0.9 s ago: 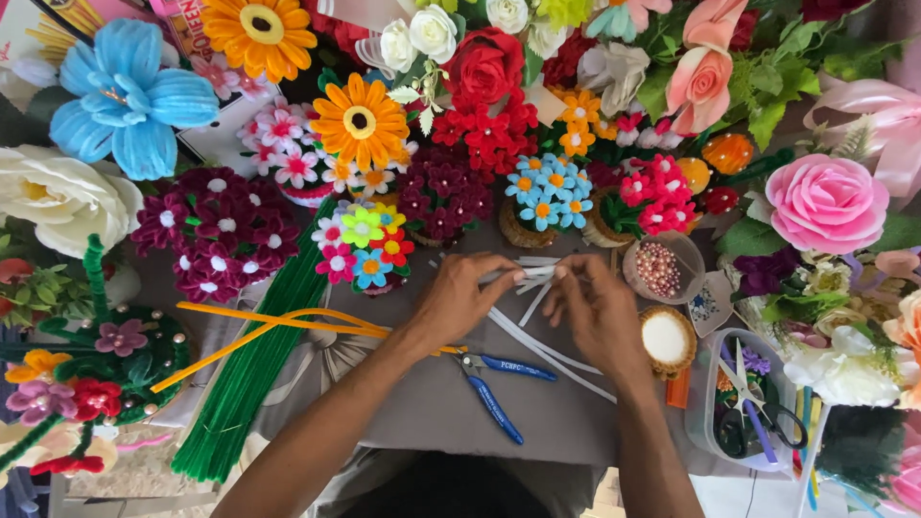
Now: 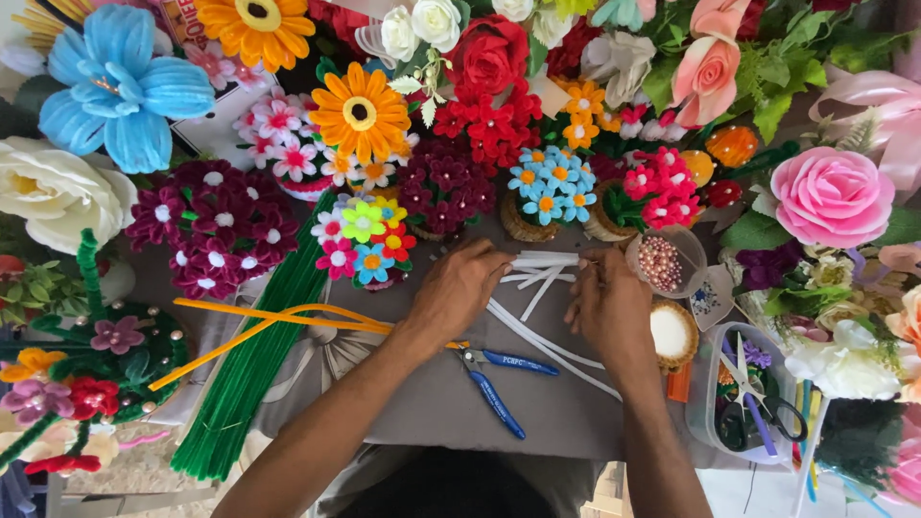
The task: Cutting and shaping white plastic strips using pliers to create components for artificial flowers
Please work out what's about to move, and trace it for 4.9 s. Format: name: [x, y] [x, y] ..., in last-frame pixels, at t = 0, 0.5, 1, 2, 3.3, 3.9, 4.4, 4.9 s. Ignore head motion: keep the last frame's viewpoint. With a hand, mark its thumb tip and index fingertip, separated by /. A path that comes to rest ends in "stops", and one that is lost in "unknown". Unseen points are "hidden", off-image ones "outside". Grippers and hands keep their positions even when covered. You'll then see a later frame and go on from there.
left hand: [508, 265]/[512, 271] [519, 277]/[517, 257] [534, 298]/[529, 276] [523, 285]/[521, 285] [540, 280]/[550, 262] [523, 267]/[531, 266] stops
right hand: [587, 265]/[581, 262] [587, 341]/[583, 332] [708, 449]/[712, 444] [559, 281]/[554, 273] [568, 282]/[561, 272] [597, 286]/[582, 276] [557, 295]/[559, 293] [568, 315]/[572, 310]

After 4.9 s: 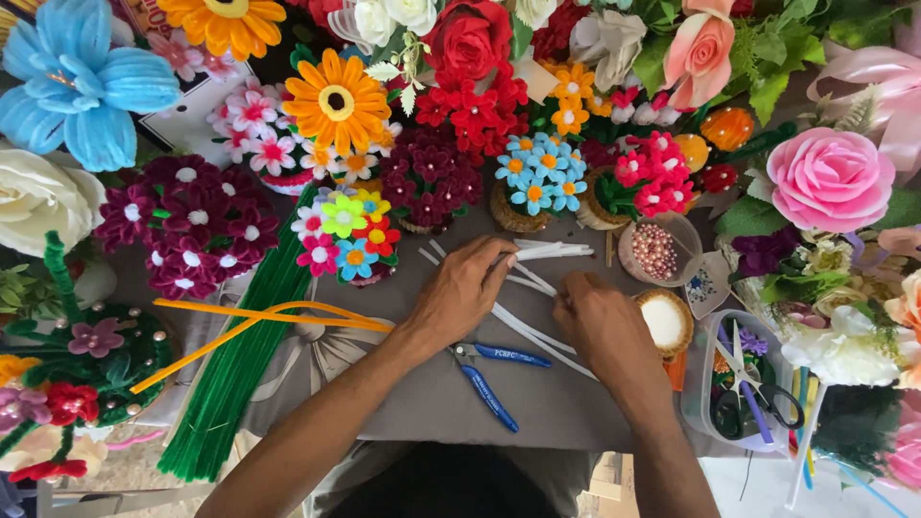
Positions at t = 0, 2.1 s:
bunch of short white strips: [538, 262] [558, 268]
left hand: [511, 260]/[521, 253] [524, 274]/[538, 267]
right hand: [561, 309]/[565, 303] [537, 416]/[554, 389]

